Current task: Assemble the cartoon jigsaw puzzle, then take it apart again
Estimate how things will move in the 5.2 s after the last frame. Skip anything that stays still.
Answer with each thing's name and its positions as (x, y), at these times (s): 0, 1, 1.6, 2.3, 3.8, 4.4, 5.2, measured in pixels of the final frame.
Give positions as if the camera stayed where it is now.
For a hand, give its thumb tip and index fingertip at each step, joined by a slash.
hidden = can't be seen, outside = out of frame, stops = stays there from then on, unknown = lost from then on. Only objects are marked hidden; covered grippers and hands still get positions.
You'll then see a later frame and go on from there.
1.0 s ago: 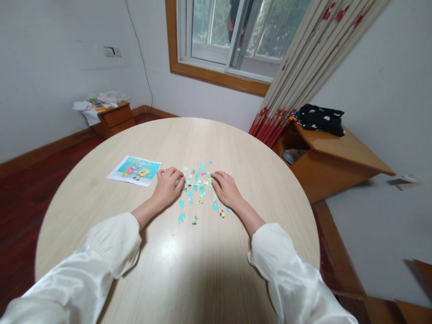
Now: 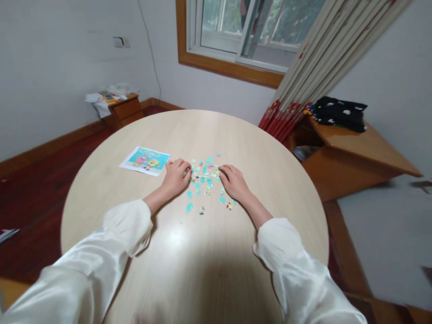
left hand: (188, 170)/(190, 171) (203, 203)/(201, 183) (205, 175)/(200, 162) (199, 204)/(198, 186) (200, 211)/(203, 211) (194, 219)/(198, 221) (195, 227)/(206, 221)
right hand: (220, 174)/(217, 169) (208, 197)/(211, 179) (209, 167)/(210, 159) (215, 196)/(217, 180) (241, 195)/(230, 195) (222, 214)/(208, 209) (218, 217)/(204, 209)

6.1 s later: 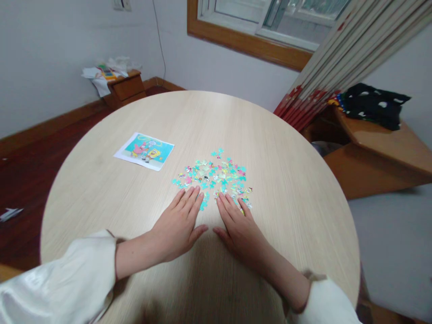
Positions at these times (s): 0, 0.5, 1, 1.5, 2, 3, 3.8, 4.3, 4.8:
left hand: (206, 223)/(202, 195) (193, 194)/(185, 173) (192, 193)/(188, 173) (191, 179)/(188, 165) (191, 178)/(190, 168) (186, 173)/(190, 166) (186, 162)/(179, 166) (183, 163)/(185, 162) (184, 164)/(185, 164)
right hand: (215, 226)/(214, 201) (216, 219)/(219, 194) (203, 227)/(202, 203) (203, 225)/(202, 201) (203, 224)/(201, 202) (204, 223)/(202, 200) stops

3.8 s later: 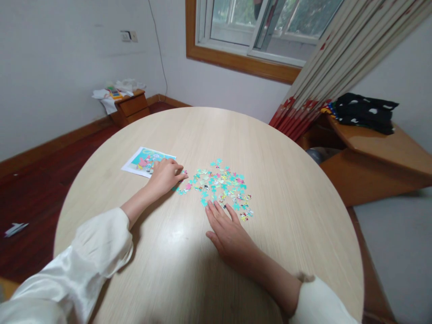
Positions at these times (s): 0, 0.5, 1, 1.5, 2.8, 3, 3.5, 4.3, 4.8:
white and pink jigsaw piece: (185, 172) (186, 173) (186, 173) (191, 200) (202, 218) (202, 218) (202, 218) (205, 214) (206, 212)
pink jigsaw piece: (188, 186) (188, 186) (188, 186) hidden (189, 186) (189, 187) (189, 191) (189, 198) (187, 201)
left hand: (187, 172)/(181, 176) (184, 173)/(186, 173) (186, 174)/(187, 175) (193, 198)/(197, 196) (185, 193)/(190, 192) (191, 189)/(188, 184) (189, 187)/(192, 188) (188, 197)/(191, 197) (189, 200)/(188, 201)
right hand: (208, 231)/(204, 210) (208, 231)/(203, 210) (208, 231)/(203, 209) (211, 227)/(207, 206) (212, 234)/(200, 223) (212, 234)/(200, 222) (213, 232)/(201, 221) (214, 229)/(204, 218) (214, 229)/(205, 216)

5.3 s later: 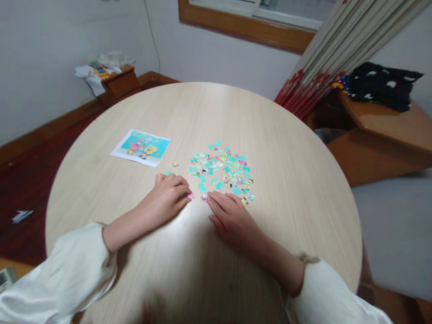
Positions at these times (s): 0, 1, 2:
pink jigsaw piece: (191, 195) (201, 207) (205, 208)
left hand: (191, 196)/(190, 197) (194, 210)/(193, 213) (195, 230)/(199, 233)

